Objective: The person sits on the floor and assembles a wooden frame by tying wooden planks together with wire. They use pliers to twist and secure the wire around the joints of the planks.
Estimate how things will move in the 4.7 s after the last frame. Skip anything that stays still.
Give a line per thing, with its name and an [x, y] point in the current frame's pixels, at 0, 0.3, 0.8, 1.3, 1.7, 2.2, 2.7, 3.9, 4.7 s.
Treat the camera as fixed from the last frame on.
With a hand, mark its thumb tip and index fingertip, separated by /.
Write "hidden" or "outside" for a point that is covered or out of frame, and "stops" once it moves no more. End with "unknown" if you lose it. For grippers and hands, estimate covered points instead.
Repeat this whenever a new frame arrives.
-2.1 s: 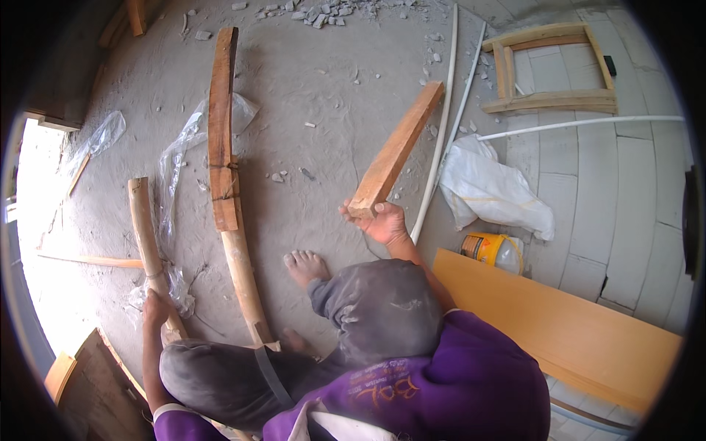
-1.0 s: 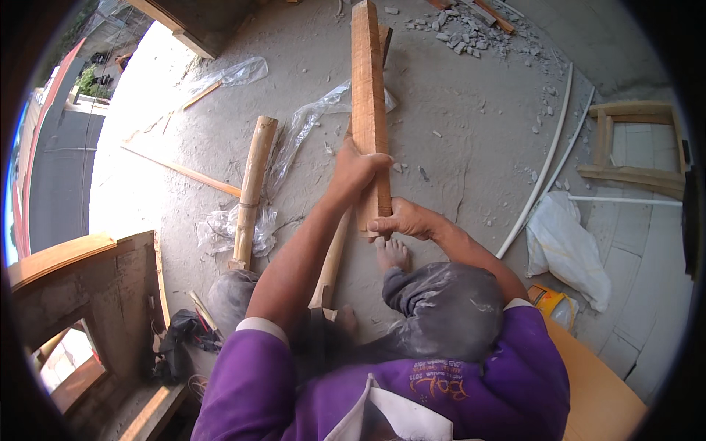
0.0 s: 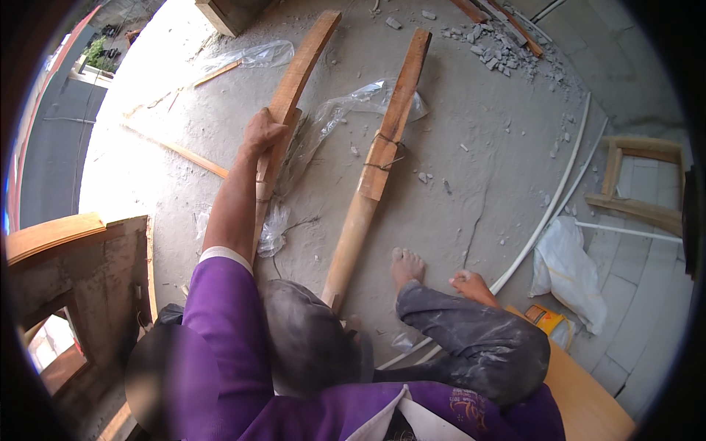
reddish-brown wooden plank: [292, 86] [292, 90] [279, 96] [284, 89] [294, 84] [294, 88] [298, 86] [292, 83] [290, 92]
piece of dark tie wire: [479, 218] [479, 218] [479, 218] [479, 218] [479, 218] [479, 218] [479, 218] [468, 218] [393, 137]
left hand: [284, 128]/[270, 120] [279, 145]/[259, 129] [270, 141]/[271, 137] [274, 147]/[264, 140] stops
right hand: [450, 282]/[457, 280] [451, 277]/[459, 271] [448, 282]/[456, 277] [443, 288]/[450, 282] [439, 287]/[446, 280] [441, 279]/[449, 273] [484, 243]/[485, 233] [492, 244]/[490, 238] [445, 157]/[447, 154]

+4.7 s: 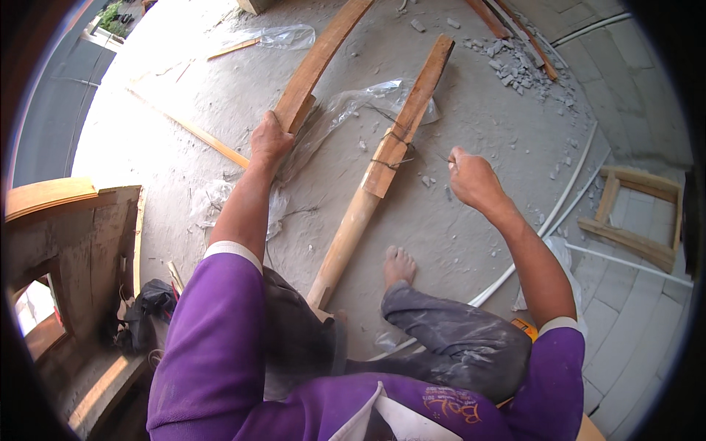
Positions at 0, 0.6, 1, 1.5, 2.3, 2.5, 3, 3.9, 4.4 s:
reddish-brown wooden plank: [306, 77] [299, 88] [297, 90] [315, 66] [311, 76] [304, 82] [303, 86] [301, 94] [294, 99]
piece of dark tie wire: [414, 138] [326, 147] [305, 147] [299, 142] [291, 133] [301, 145] [291, 136] [286, 138] [283, 138]
left hand: [287, 131]/[273, 122] [282, 131]/[272, 123] [283, 130]/[272, 122] [285, 130]/[272, 123] [280, 113]/[278, 122] [277, 113]/[275, 121] [277, 114]/[273, 124] [262, 120]/[252, 140] [262, 129]/[258, 134]
right hand: [455, 164]/[456, 162] [359, 151]/[359, 152] [325, 158]/[326, 157] [308, 157]/[308, 155] [305, 143]/[306, 145] [318, 152]/[315, 154] [306, 141]/[310, 139] [300, 142]/[303, 145] [302, 142]/[302, 143]

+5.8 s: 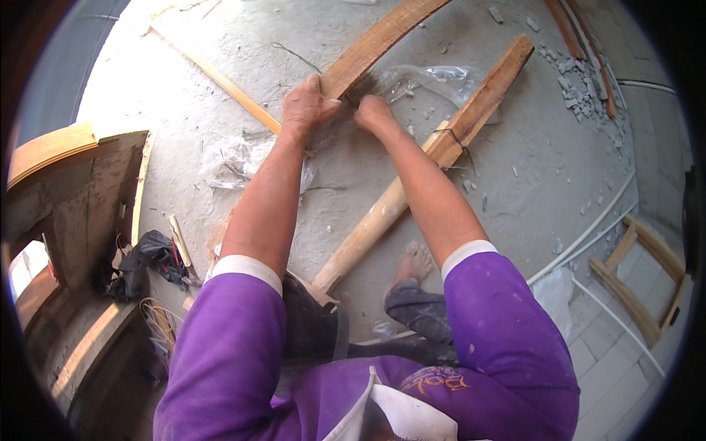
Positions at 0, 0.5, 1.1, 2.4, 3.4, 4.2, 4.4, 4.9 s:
reddish-brown wooden plank: [362, 55] [353, 50] [357, 45] [354, 50] [356, 50] [362, 44] [362, 32] [373, 31]
piece of dark tie wire: [342, 97] [338, 100] [338, 102] [328, 102] [326, 92] [328, 100] [329, 93] [314, 77]
left hand: [336, 99]/[318, 90] [337, 93]/[313, 90] [318, 74]/[310, 87] [305, 75]/[304, 98] [306, 78]/[297, 77] [307, 75]/[306, 82] [313, 74]/[315, 88] [336, 86]/[321, 87]
right hand: [358, 112]/[361, 111] [356, 111]/[354, 107] [352, 113]/[350, 113] [341, 112]/[337, 114] [347, 107]/[345, 109] [342, 113]/[335, 111] [347, 115]/[340, 112] [339, 106]/[333, 105]

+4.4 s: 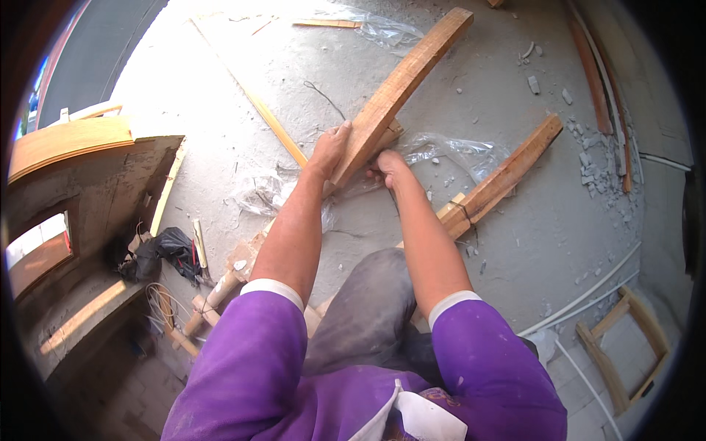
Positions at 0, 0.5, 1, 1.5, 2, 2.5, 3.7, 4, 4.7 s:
reddish-brown wooden plank: [397, 88] [407, 91] [422, 92] [412, 97] [413, 95] [406, 90] [401, 97] [409, 99] [414, 97]
piece of dark tie wire: [357, 139] [345, 125] [351, 126] [345, 125] [350, 125] [328, 120] [342, 150] [348, 159] [372, 179]
left hand: [345, 125]/[345, 135] [365, 144]/[351, 137] [355, 135]/[352, 133] [353, 130]/[343, 145] [355, 135]/[336, 140] [347, 130]/[336, 135] [360, 162]/[339, 133] [350, 163]/[340, 131] [352, 160]/[347, 138]
right hand: [371, 163]/[365, 159] [364, 159]/[359, 155] [362, 128]/[363, 143] [357, 131]/[362, 144] [359, 133]/[357, 142] [357, 130]/[358, 151] [356, 129]/[359, 148] [360, 127]/[365, 148] [382, 175]/[385, 183]

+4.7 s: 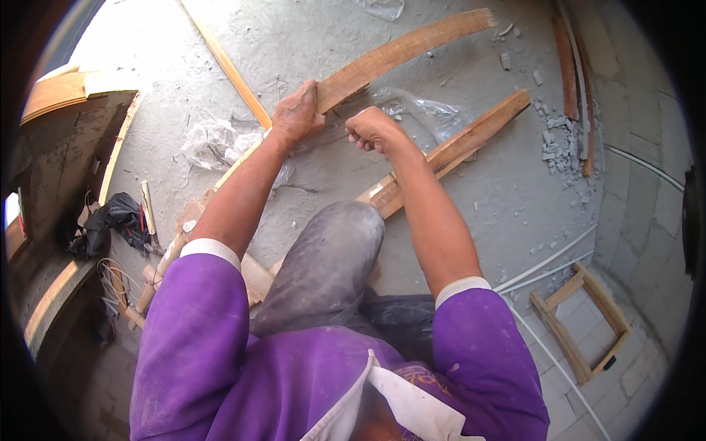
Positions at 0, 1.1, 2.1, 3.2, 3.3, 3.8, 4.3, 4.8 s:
piece of dark tie wire: [338, 131] [334, 114] [323, 112] [329, 97] [326, 96] [335, 102] [336, 103] [329, 97]
left hand: [318, 111]/[314, 88] [317, 111]/[313, 82] [328, 111]/[314, 89] [331, 115]/[315, 94] [330, 115]/[316, 94] [336, 112]/[319, 91] [336, 112]/[325, 87] [332, 106]/[318, 86]
right hand: [348, 128]/[351, 136] [343, 126]/[344, 127] [334, 105]/[328, 115] [333, 99]/[329, 93] [331, 101]/[328, 94] [341, 106]/[338, 99] [340, 111]/[340, 107] [331, 107]/[337, 110]

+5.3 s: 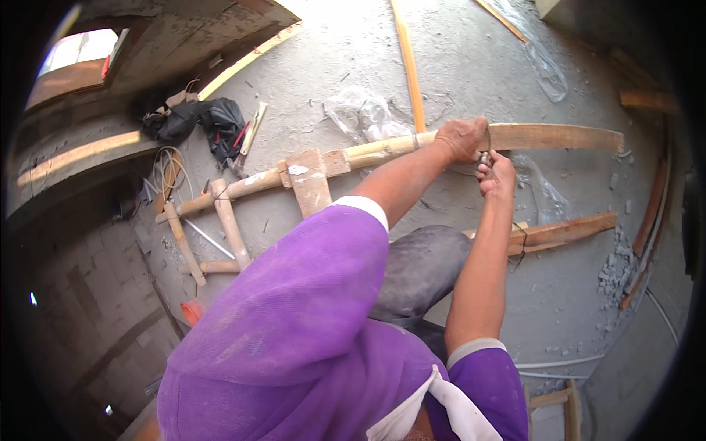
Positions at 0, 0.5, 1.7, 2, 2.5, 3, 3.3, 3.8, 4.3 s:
right hand: [489, 147]/[482, 150] [491, 164]/[489, 148] [498, 161]/[494, 146] [475, 159]/[484, 161] [491, 164]/[484, 165] [473, 168]/[481, 153] [475, 155]/[483, 151] [482, 157]/[474, 158] [483, 176]/[484, 160]

